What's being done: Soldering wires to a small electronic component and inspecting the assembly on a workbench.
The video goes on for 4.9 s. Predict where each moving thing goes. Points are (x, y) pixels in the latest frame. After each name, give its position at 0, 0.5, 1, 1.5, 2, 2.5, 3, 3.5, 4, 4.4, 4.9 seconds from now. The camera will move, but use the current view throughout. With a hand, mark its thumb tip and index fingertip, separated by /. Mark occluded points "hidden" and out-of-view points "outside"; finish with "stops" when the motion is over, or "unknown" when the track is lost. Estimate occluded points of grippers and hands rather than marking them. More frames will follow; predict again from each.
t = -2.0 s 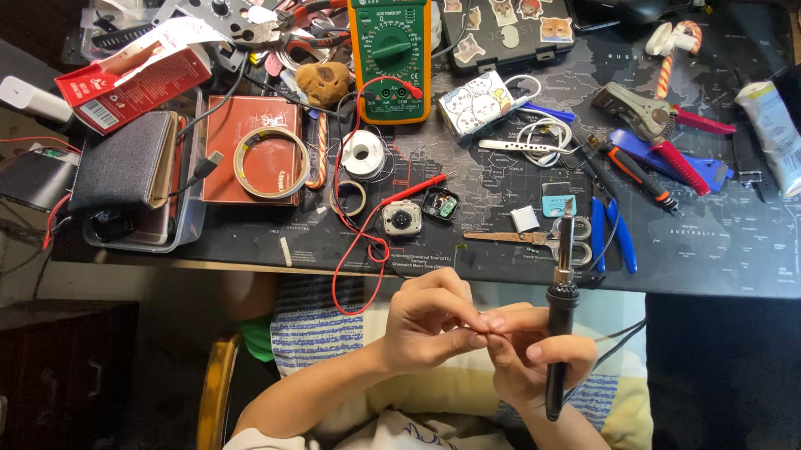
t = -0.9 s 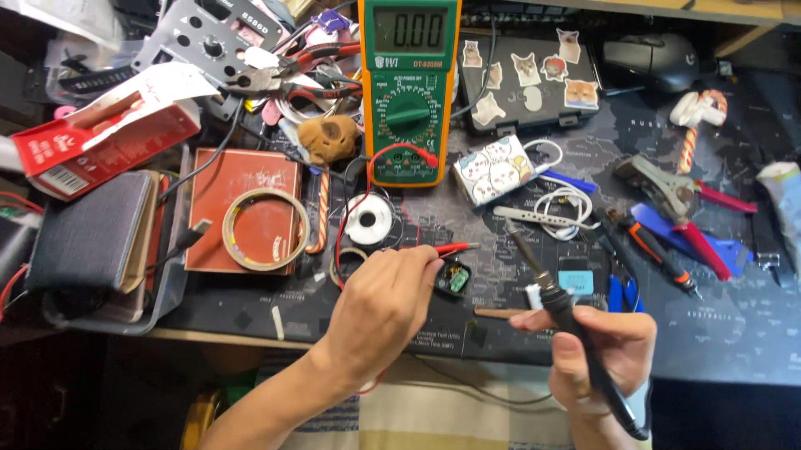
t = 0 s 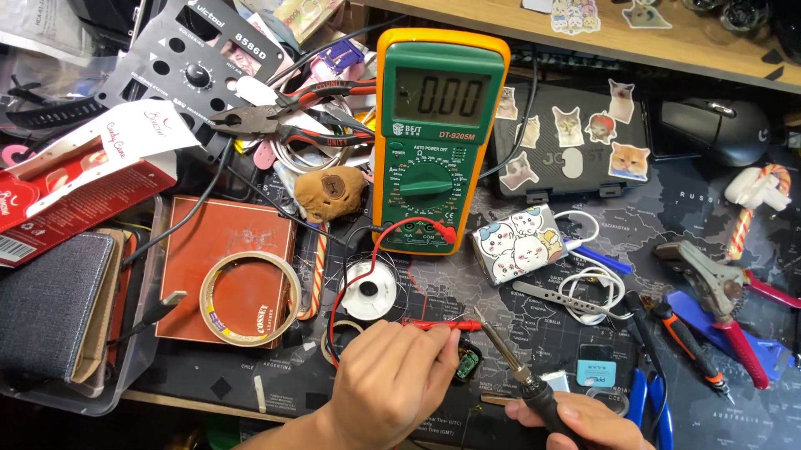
right hand: (559, 435)/(568, 402) (557, 430)/(562, 401) (569, 429)/(570, 403) (560, 420)/(565, 393) (564, 427)/(567, 400) (566, 420)/(567, 394) (566, 419)/(566, 395) (564, 419)/(564, 397) (560, 418)/(561, 397) stops

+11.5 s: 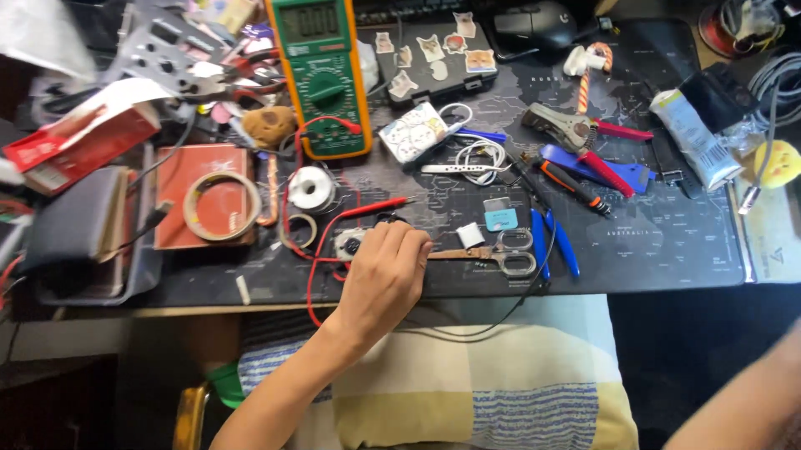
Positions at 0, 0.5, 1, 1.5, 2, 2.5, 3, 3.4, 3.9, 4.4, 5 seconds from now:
black soldering iron: hidden (502, 221) (539, 210) (541, 212) (552, 225) (545, 238) (539, 237) (525, 239) (526, 244) (528, 249) (584, 317)
small silver battery: (471, 234) (468, 238) (482, 247) (483, 262) (487, 267) (480, 265) (481, 261) (474, 257) (478, 261) (482, 258) (485, 250)
short thin red wire: hidden hidden (425, 235) (441, 240) (454, 244) (460, 253) (461, 246) (457, 249) (455, 249) (470, 242) hidden
left hand: (423, 242)/(421, 249) (421, 230)/(424, 230) (416, 234)/(420, 240) (429, 238)/(435, 246) (450, 247)/(449, 245) (463, 259)/(448, 261) (459, 249)/(456, 243) (455, 249)/(453, 246) (462, 252)/(454, 249) (467, 246)/(457, 241) (474, 241)/(466, 241)

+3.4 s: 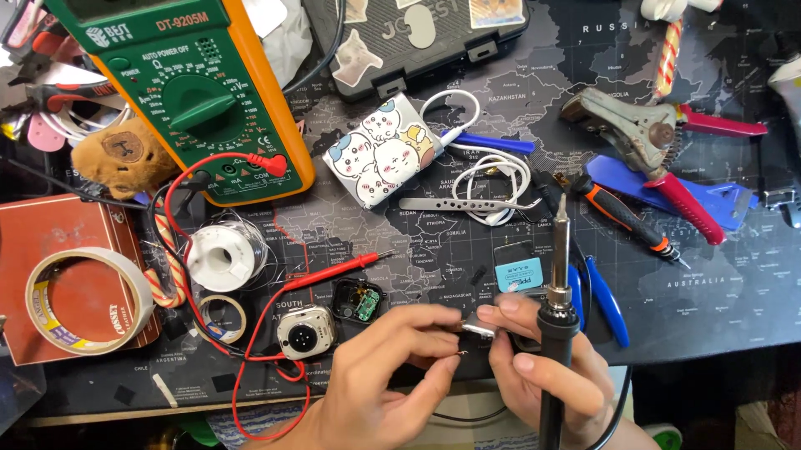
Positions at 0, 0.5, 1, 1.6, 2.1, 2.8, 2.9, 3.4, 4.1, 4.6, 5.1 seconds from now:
black soldering iron: (557, 331) (555, 329) (558, 333) (616, 382) (631, 390) (557, 420) (557, 423) (550, 429) (551, 424) stops
small silver battery: (478, 330) (484, 327) (491, 318) (499, 309) stops
short thin red wire: (456, 355) (452, 347) (474, 336) hidden hidden hidden hidden hidden hidden hidden hidden
left hand: (452, 355)/(449, 351) (462, 349)/(451, 351) (469, 337)/(455, 342) (479, 331)/(469, 338) stops
right hand: (498, 337)/(533, 364) (499, 341)/(533, 362) (502, 352)/(530, 361) (555, 408)/(547, 368) (650, 400)/(623, 408) (597, 423)/(563, 411) (593, 424)/(564, 416) (584, 423)/(552, 418) (583, 421)/(549, 411) stops

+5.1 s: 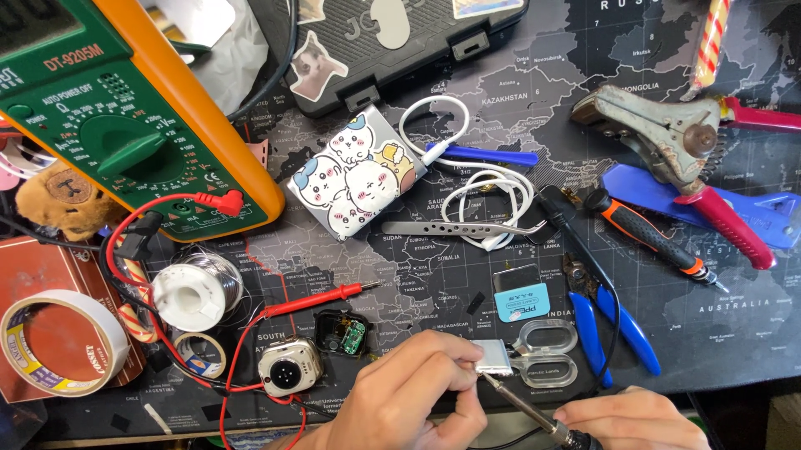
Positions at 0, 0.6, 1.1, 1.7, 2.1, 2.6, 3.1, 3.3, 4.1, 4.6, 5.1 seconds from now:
black soldering iron: (563, 434) (564, 434) (567, 434) (631, 431) (638, 424) (637, 412) (569, 409) (578, 407) (586, 401) stops
small silver battery: (492, 356) (492, 356) (491, 356) (489, 354) (487, 355) (491, 372) (512, 411) (522, 414) (527, 410) stops
short thin red wire: hidden hidden hidden hidden hidden (440, 389) (468, 410) (480, 410) (505, 415) (501, 412) (490, 411)
left hand: (463, 372)/(459, 389) (465, 373)/(458, 388) (466, 371)/(458, 387) (464, 372)/(454, 388) (463, 372)/(452, 387) (467, 382)/(450, 392) (483, 417)/(478, 416) (492, 418)/(490, 405) (506, 424)/(498, 403) stops
right hand: (594, 432)/(560, 420) (602, 422)/(560, 420) (605, 419)/(564, 420) (607, 421)/(593, 423) (602, 443)/(607, 432) (617, 438)/(595, 403) (524, 424)/(570, 440) (535, 422)/(589, 440) (539, 418)/(601, 437) stops

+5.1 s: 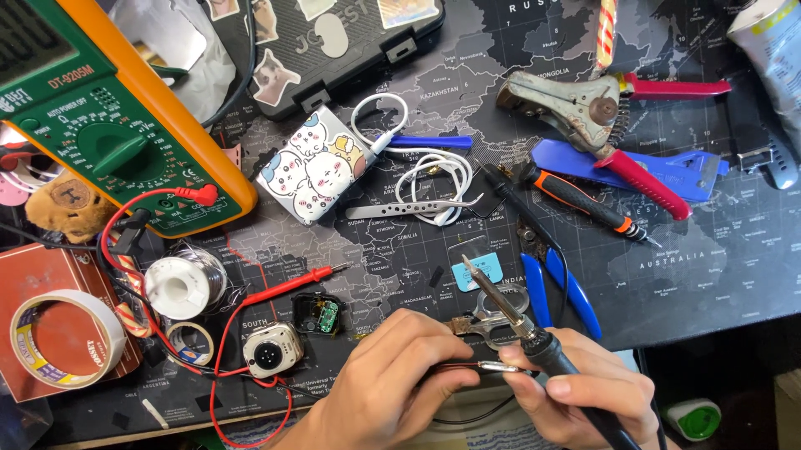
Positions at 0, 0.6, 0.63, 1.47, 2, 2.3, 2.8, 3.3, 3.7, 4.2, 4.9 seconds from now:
black soldering iron: (547, 352) (541, 354) (541, 354) (542, 357) (542, 356) (543, 357) (540, 357) (545, 356) (547, 357) (547, 361) (563, 355)
short thin red wire: (459, 364) (461, 360) (462, 360) (463, 361) (467, 358) (468, 353) (474, 359) (471, 356) (474, 354) (472, 358) hidden
left hand: (475, 372)/(465, 351) (470, 361)/(472, 355) (470, 361)/(471, 355) (470, 360)/(469, 357) (464, 361)/(469, 349) (467, 360)/(468, 353) (467, 358)/(472, 352) (466, 361)/(467, 345) (465, 359)/(466, 350) (465, 361)/(465, 353) (465, 377)/(465, 368)

